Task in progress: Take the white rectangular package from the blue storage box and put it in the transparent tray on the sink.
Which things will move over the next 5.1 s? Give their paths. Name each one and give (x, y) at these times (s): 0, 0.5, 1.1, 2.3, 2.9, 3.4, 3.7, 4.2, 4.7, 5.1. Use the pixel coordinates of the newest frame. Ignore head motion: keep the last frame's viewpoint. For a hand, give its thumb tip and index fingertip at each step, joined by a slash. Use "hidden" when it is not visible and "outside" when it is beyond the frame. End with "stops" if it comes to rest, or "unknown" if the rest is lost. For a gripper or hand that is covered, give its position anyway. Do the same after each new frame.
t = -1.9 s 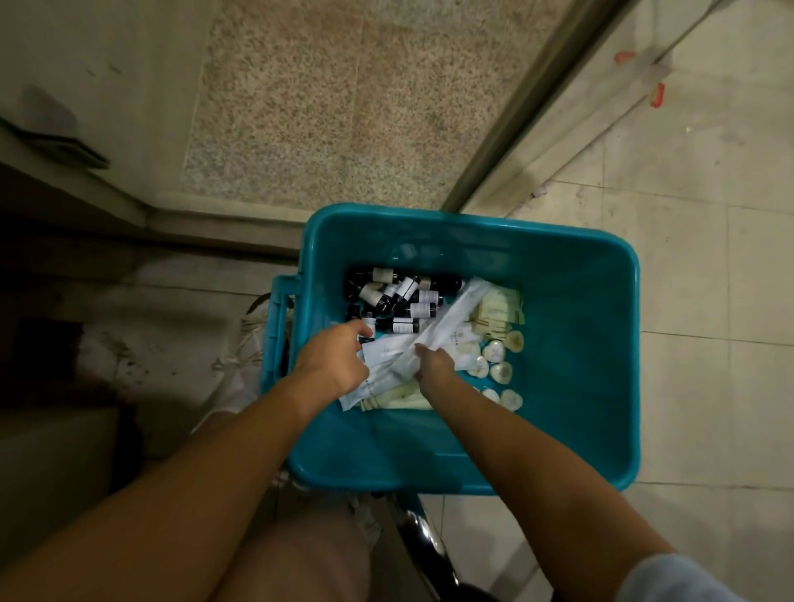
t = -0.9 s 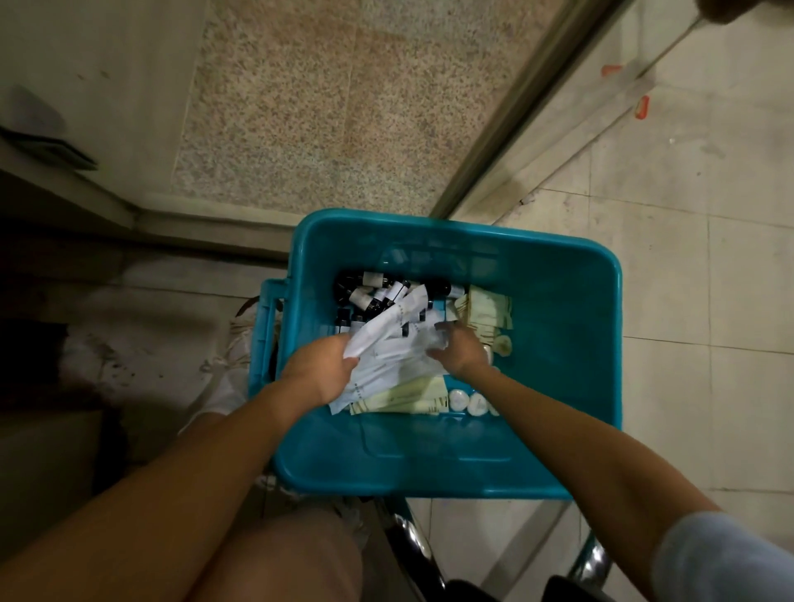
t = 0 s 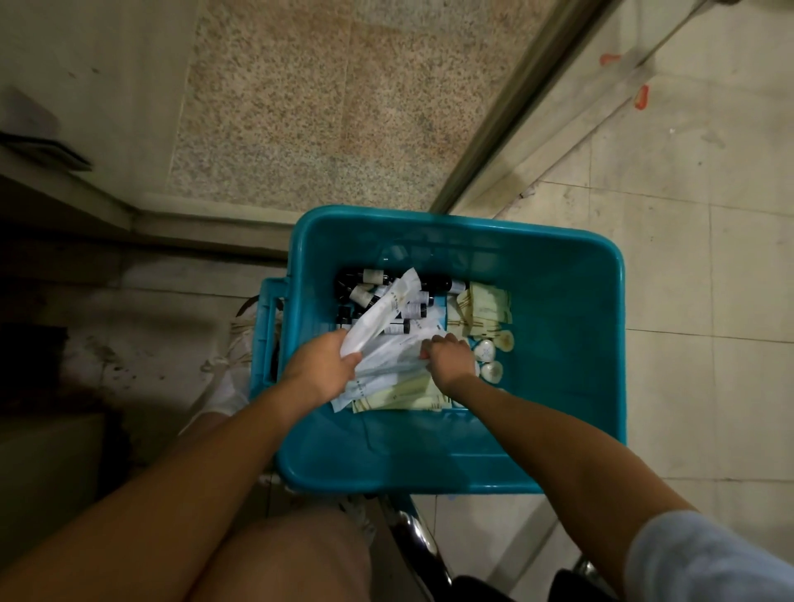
white rectangular package: (375, 321) (364, 290) (625, 473) hidden hidden hidden hidden hidden hidden hidden
white rectangular package: (399, 354) (471, 327) outside hidden hidden hidden hidden hidden hidden hidden
left hand: (357, 350)/(357, 343) (356, 332)/(356, 325) (576, 481)/(571, 430) unknown
right hand: (438, 361)/(425, 348) (458, 348)/(459, 340) (672, 460)/(630, 436) unknown

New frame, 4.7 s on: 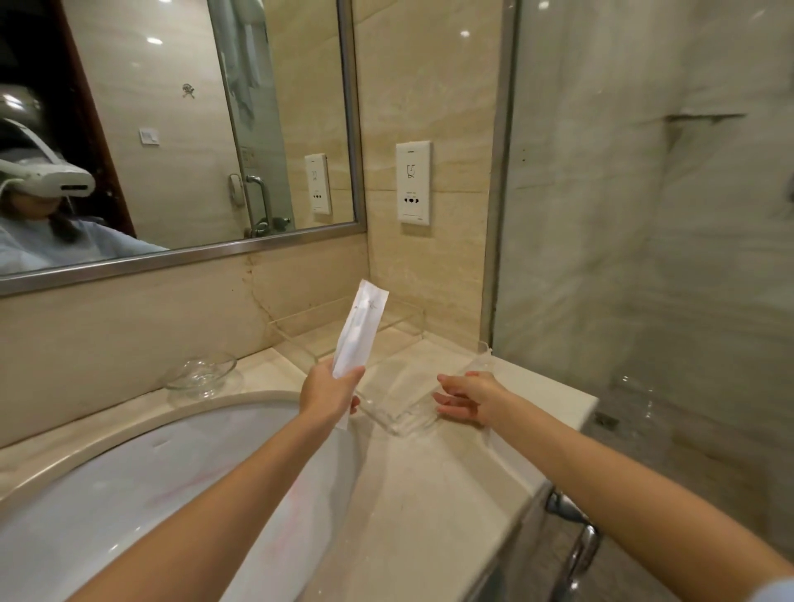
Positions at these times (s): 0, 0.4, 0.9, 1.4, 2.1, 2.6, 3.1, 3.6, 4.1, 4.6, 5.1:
white rectangular package: (356, 344) (376, 349) (394, 342) (387, 345) (390, 348) (395, 344) (414, 340) (418, 395) stops
white rectangular package: (361, 346) (380, 352) (398, 344) (390, 347) (393, 350) (398, 347) (417, 342) (419, 398) stops
left hand: (359, 367)/(351, 364) (372, 366)/(365, 357) (390, 360)/(385, 342) (375, 360)/(385, 336) (391, 365)/(386, 350) (385, 361)/(396, 350) (412, 358)/(416, 344) (650, 510)/(655, 483) outside outside outside
right hand: (435, 385)/(452, 378) (447, 330)/(456, 340) (425, 321)/(430, 321) (410, 326)/(425, 327) (423, 344)/(420, 337) (428, 347)/(427, 342) (451, 346)/(452, 340) (662, 499)/(654, 490) outside outside outside

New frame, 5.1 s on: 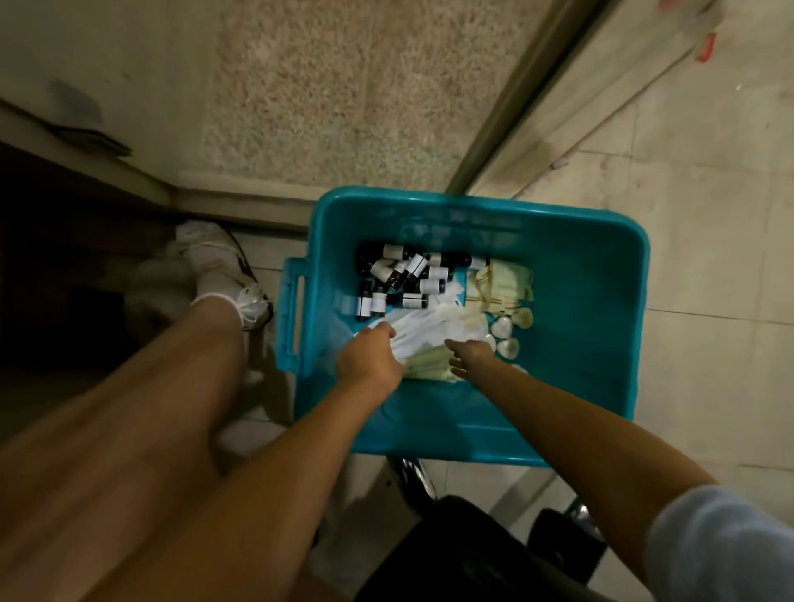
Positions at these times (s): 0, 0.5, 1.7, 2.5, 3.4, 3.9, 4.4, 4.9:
white rectangular package: (419, 329) (408, 325) (388, 323) (387, 309) (470, 285) hidden hidden hidden
white rectangular package: hidden hidden (429, 338) (440, 331) (526, 387) hidden hidden hidden
left hand: (389, 360)/(391, 328) (368, 352)/(371, 321) (379, 342)/(381, 340) (380, 328)/(385, 332) (483, 360)/(490, 338) unknown
right hand: (443, 344)/(451, 351) (409, 337)/(408, 343) (454, 331)/(450, 338) (425, 328)/(431, 331) (552, 249)/(523, 280) unknown

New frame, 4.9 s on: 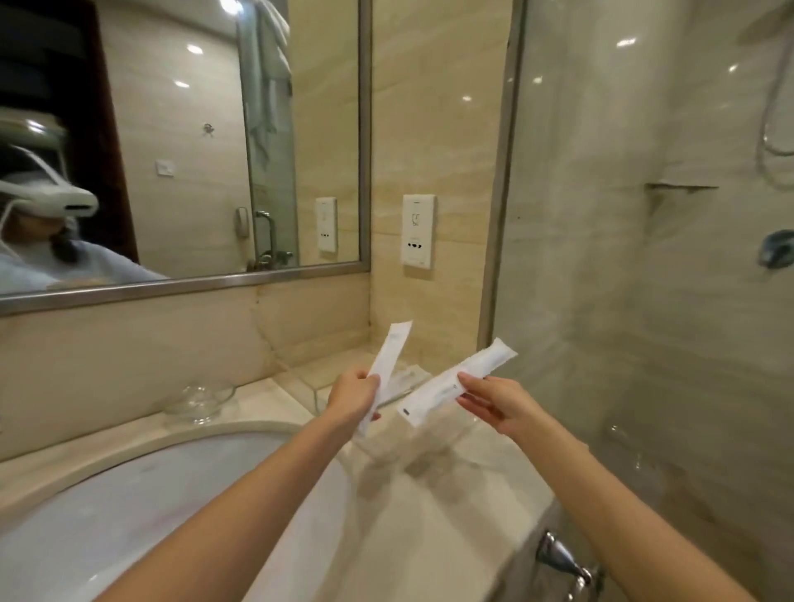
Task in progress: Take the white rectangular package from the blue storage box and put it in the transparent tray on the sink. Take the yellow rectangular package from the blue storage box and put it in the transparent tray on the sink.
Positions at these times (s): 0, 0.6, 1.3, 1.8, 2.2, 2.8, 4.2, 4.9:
white rectangular package: (383, 366) (337, 371) (353, 380) (383, 378) (394, 394) (393, 395) (434, 447) hidden
white rectangular package: (457, 381) (387, 382) (377, 392) (382, 384) (387, 378) (387, 378) (387, 378) hidden
left hand: (374, 379)/(380, 378) (329, 378)/(333, 373) (343, 390)/(347, 383) (374, 379)/(375, 369) (375, 408)/(380, 392) (383, 411)/(381, 387) outside outside
right hand: (455, 381)/(456, 383) (386, 386)/(389, 388) (377, 390)/(384, 391) (406, 359)/(406, 368) (422, 392)/(424, 391) (417, 381)/(428, 395) outside outside

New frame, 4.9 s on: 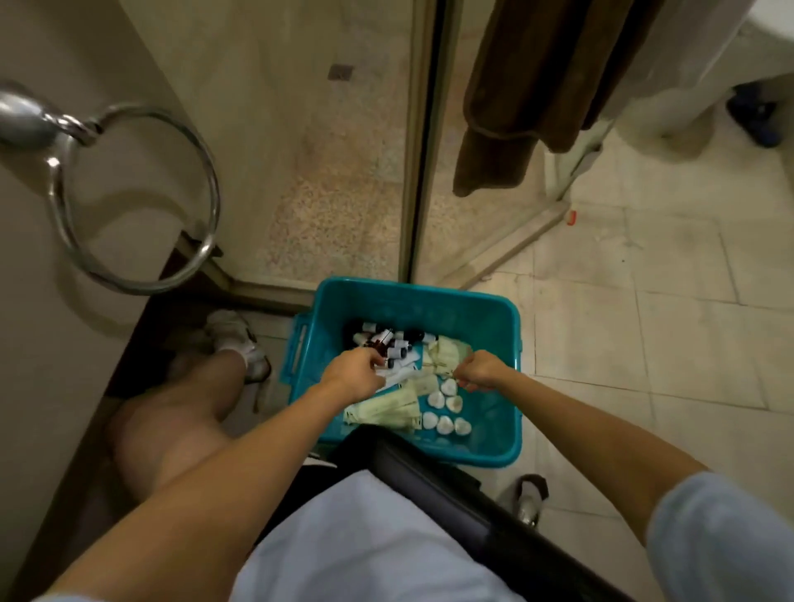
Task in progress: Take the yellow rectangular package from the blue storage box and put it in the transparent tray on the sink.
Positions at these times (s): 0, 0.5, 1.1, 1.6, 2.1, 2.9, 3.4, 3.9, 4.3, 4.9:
yellow rectangular package: (383, 406) (383, 406) (383, 406) (383, 406) (367, 401) (353, 389) (346, 370) (337, 308) (297, 169) hidden
yellow rectangular package: (385, 416) (385, 416) hidden hidden hidden (379, 412) (374, 406) (382, 304) (366, 166) hidden
left hand: (383, 379)/(382, 363) (348, 390)/(352, 376) (336, 410)/(342, 392) (338, 404)/(344, 389) (352, 394)/(356, 371) (336, 392)/(333, 394) (330, 376)/(337, 379) (337, 323)/(340, 321) (280, 197)/(297, 195) unknown
right hand: (456, 377)/(464, 387) (415, 395)/(420, 390) (388, 416)/(383, 406) (390, 412)/(387, 400) (369, 390)/(368, 388) (391, 418)/(389, 412) (383, 412)/(387, 413) (376, 324)/(369, 325) (358, 202)/(351, 198) outside

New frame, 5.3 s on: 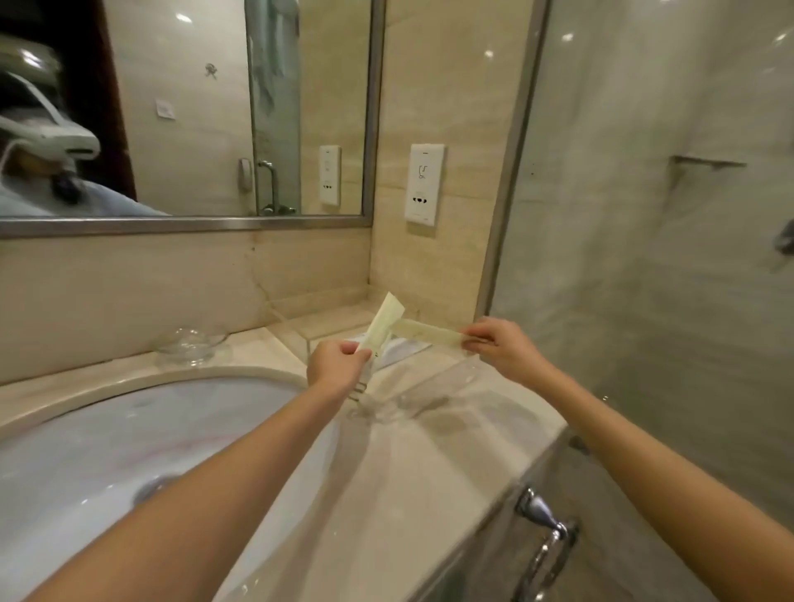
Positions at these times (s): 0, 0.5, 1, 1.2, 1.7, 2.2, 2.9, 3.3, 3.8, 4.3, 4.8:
yellow rectangular package: (375, 341) (369, 347) (363, 345) (373, 348) (417, 359) (428, 375) (420, 372) (420, 372) hidden hidden hidden
yellow rectangular package: (433, 334) (402, 362) (403, 384) (410, 388) (428, 383) (428, 383) (428, 383) (428, 383) hidden hidden hidden
left hand: (368, 350)/(370, 352) (357, 349)/(360, 351) (349, 354)/(353, 355) (360, 353)/(364, 352) (402, 360)/(411, 370) (414, 372)/(409, 385) (523, 409)/(528, 401) outside outside outside outside
right hand: (463, 345)/(458, 342) (434, 351)/(424, 352) (437, 365)/(417, 369) (458, 365)/(425, 376) (449, 343)/(437, 329) (463, 353)/(440, 360) (566, 421)/(547, 413) outside outside outside outside

